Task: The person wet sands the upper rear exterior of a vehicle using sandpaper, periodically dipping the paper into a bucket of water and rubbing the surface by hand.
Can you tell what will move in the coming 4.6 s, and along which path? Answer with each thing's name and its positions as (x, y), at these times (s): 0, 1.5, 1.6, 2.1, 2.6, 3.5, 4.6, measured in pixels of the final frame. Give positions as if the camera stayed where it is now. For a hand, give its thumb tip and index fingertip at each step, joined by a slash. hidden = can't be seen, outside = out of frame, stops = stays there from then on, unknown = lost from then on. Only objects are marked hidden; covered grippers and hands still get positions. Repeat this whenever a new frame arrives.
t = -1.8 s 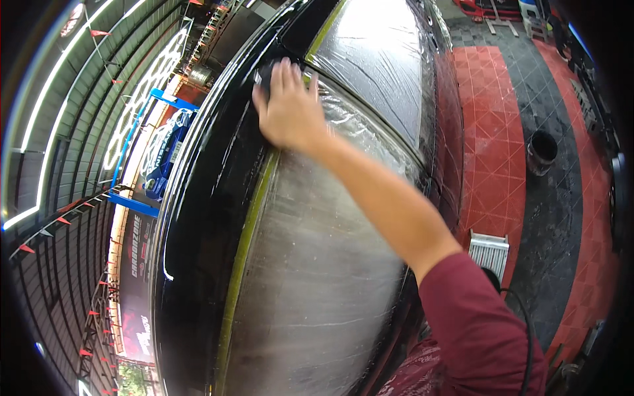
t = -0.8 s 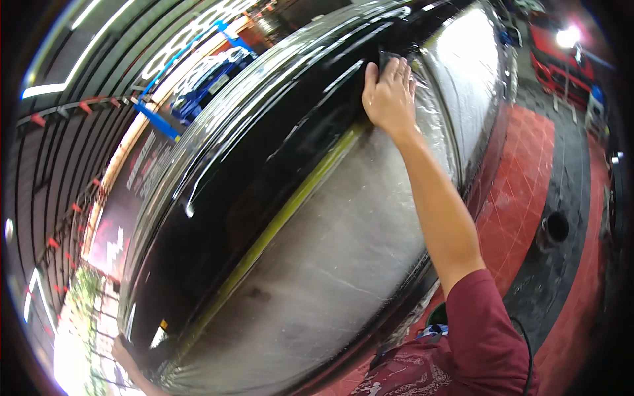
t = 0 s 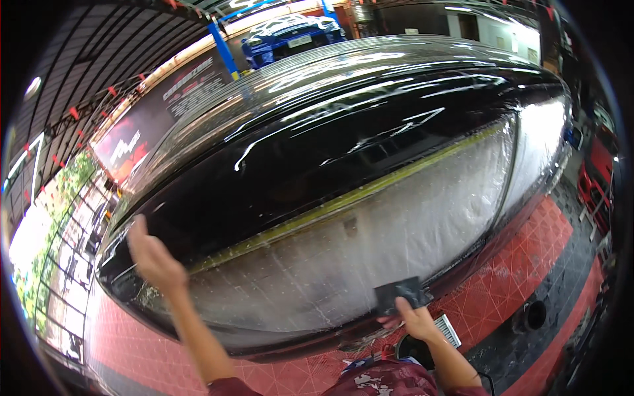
dark gray sandpaper sheet: (399, 296) (347, 273) (357, 264) (362, 200) (390, 180) (328, 209) (353, 202)
left hand: (150, 234)/(144, 215) (361, 314)/(343, 258) (344, 317)/(330, 251) (138, 183)/(140, 185) (140, 184)/(141, 199) (138, 182)/(139, 187) (139, 183)/(140, 187)
right hand: (392, 300)/(383, 300) (338, 281)/(343, 243) (352, 265)/(349, 230) (371, 207)/(342, 181) (396, 178)/(364, 163) (328, 204)/(288, 194) (361, 202)/(311, 180)

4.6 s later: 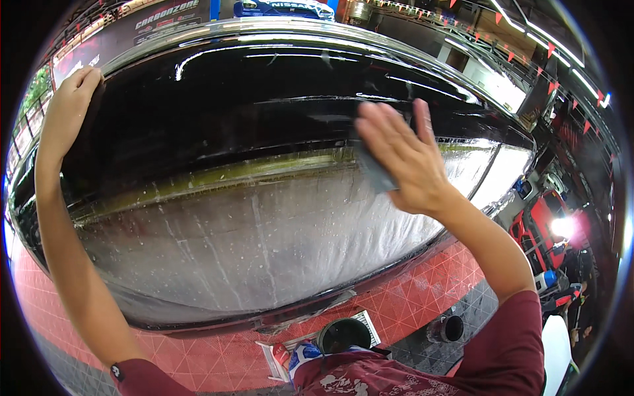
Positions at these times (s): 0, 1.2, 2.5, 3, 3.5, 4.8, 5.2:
dark gray sandpaper sheet: (374, 160) (441, 129) (416, 130) (448, 115) (472, 120) (503, 131) (493, 131)
left hand: (99, 66)/(96, 76) (93, 75)/(90, 85) (75, 83)/(79, 88) (77, 85)/(82, 91) (73, 90)/(78, 95) (75, 85)/(78, 92) (78, 83)/(81, 92)
right hand: (374, 165)/(342, 117) (401, 137)/(436, 103) (414, 127)/(449, 121) (441, 119)/(461, 123) (475, 120)/(487, 127) (505, 123)/(503, 132) (501, 126)/(501, 137)

